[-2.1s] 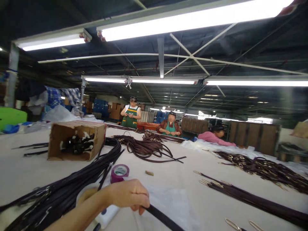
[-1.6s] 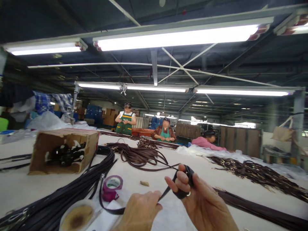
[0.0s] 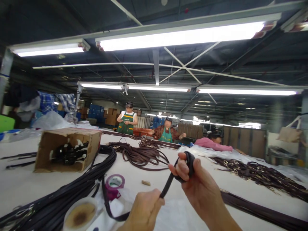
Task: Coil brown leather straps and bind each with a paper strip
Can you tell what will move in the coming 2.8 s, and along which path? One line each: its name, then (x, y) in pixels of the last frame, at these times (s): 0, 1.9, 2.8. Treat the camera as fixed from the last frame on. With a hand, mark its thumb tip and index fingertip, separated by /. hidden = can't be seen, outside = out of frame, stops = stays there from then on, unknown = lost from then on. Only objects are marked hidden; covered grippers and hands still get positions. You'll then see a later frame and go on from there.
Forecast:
dark brown leather strap: (184, 168) (164, 186) (182, 205)
left hand: (162, 198)/(163, 211) (158, 222)/outside (150, 199)/(151, 210)
right hand: (197, 158)/(181, 157) (163, 197)/(152, 181) (187, 190)/outside

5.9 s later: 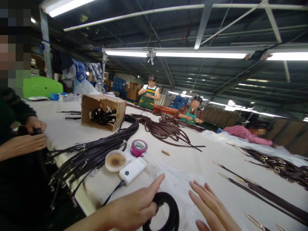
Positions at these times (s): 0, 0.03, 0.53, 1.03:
dark brown leather strap: (165, 212) (165, 213) outside outside
left hand: (155, 208)/(161, 174) (156, 209)/(161, 174) outside/(168, 195) outside

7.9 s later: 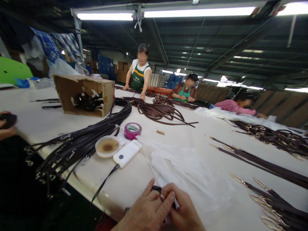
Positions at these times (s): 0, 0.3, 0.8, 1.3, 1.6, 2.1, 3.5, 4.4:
dark brown leather strap: (159, 194) (159, 198) (161, 191) (160, 190) (160, 189) (159, 186) stops
white paper strip: hidden hidden (163, 201) (166, 209) (164, 199) stops
left hand: (164, 216)/(173, 194) (157, 215)/(167, 185) (155, 212)/(163, 205) (156, 207)/(163, 204) (156, 203)/(164, 206) (159, 203)/(166, 203) (160, 207)/(163, 203) (159, 204)/(161, 204)
right hand: (165, 199)/(165, 203) (172, 198)/(174, 206) (173, 203)/(173, 209) unknown

